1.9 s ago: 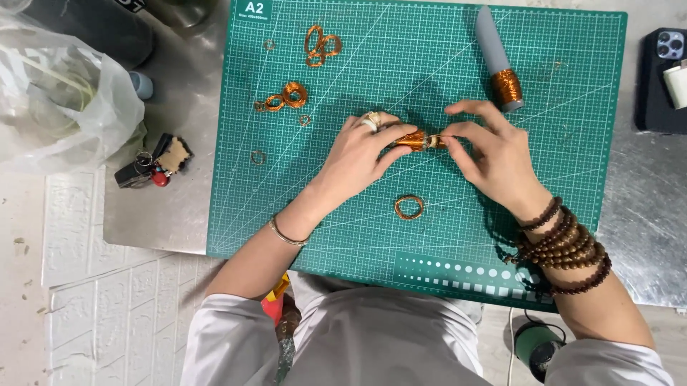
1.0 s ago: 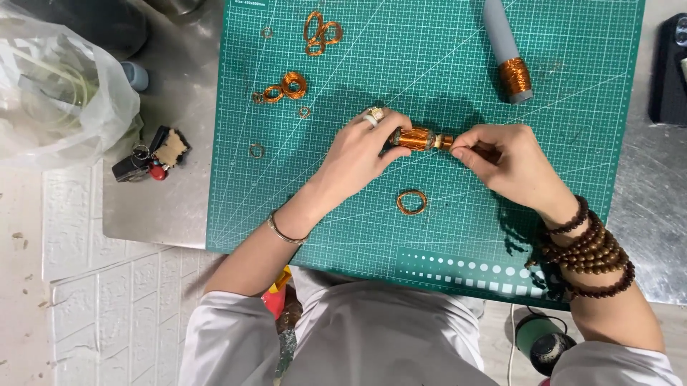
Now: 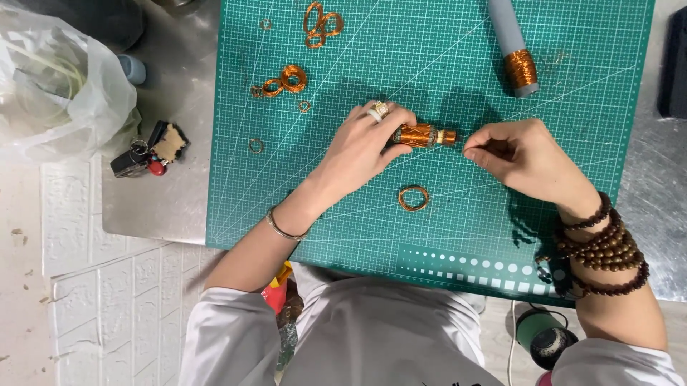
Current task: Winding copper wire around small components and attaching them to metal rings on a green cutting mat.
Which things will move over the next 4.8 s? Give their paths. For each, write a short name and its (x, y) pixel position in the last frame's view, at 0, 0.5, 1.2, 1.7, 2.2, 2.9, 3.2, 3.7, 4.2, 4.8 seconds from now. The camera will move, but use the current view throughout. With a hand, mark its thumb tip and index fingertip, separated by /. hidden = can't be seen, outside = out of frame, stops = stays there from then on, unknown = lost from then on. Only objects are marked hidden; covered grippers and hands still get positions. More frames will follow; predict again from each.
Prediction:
left hand: (410, 151)/(411, 122) (410, 139)/(416, 123) (412, 134)/(417, 126) (411, 134)/(417, 125) (413, 133)/(419, 123) stops
right hand: (468, 157)/(462, 159) (464, 155)/(459, 158) (445, 130)/(443, 132) (443, 128)/(440, 129) (438, 124)/(438, 130) (437, 127)/(439, 125) (437, 125)/(439, 128) (436, 126)/(438, 129) (444, 123)/(444, 127) (444, 122)/(443, 125)

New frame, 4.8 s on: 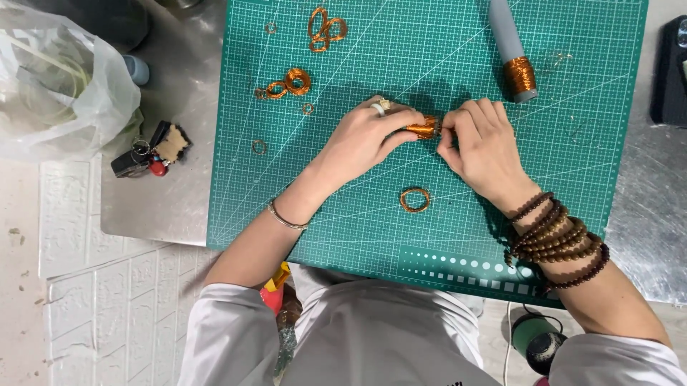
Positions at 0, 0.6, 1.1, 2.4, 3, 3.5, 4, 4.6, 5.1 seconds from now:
left hand: (423, 136)/(428, 123) (422, 136)/(427, 123) (419, 137)/(427, 120) (431, 138)/(432, 133) (432, 142)/(436, 135) (432, 139)/(436, 133) (432, 140)/(438, 131) (431, 140)/(435, 134) (430, 136)/(440, 130)

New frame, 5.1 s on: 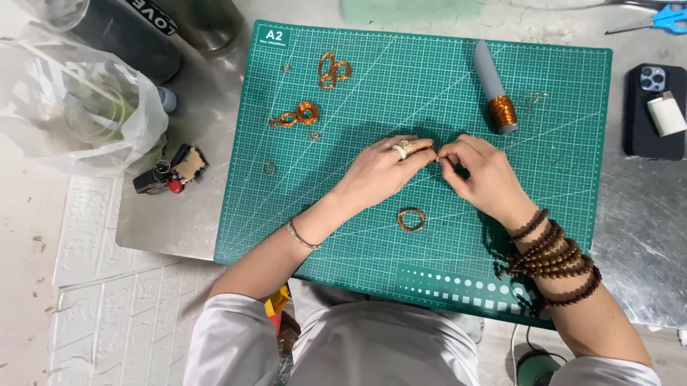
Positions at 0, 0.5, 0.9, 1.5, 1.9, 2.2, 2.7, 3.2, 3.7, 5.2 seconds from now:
left hand: (423, 161)/(432, 155) (416, 158)/(436, 151) (409, 163)/(438, 153) (405, 165)/(438, 152) (408, 165)/(439, 154) (409, 165)/(436, 154) (423, 160)/(433, 146) (423, 161)/(430, 146) (424, 161)/(431, 143) (418, 165)/(420, 145)

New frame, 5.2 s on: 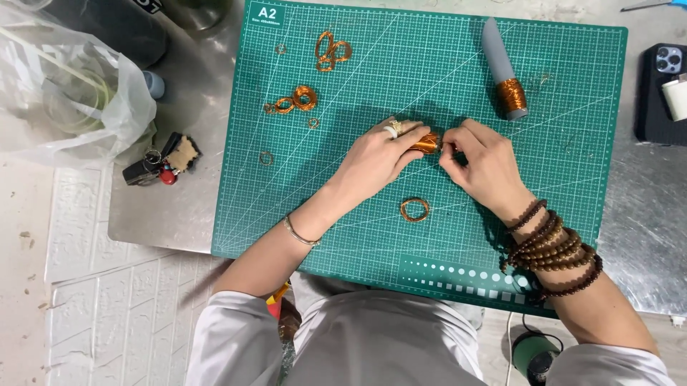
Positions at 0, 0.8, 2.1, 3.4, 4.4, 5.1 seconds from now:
left hand: (423, 153)/(425, 132) (423, 156)/(423, 132) (435, 154)/(437, 145) (433, 150)/(438, 140) (420, 152)/(424, 136) (420, 154)/(423, 136)

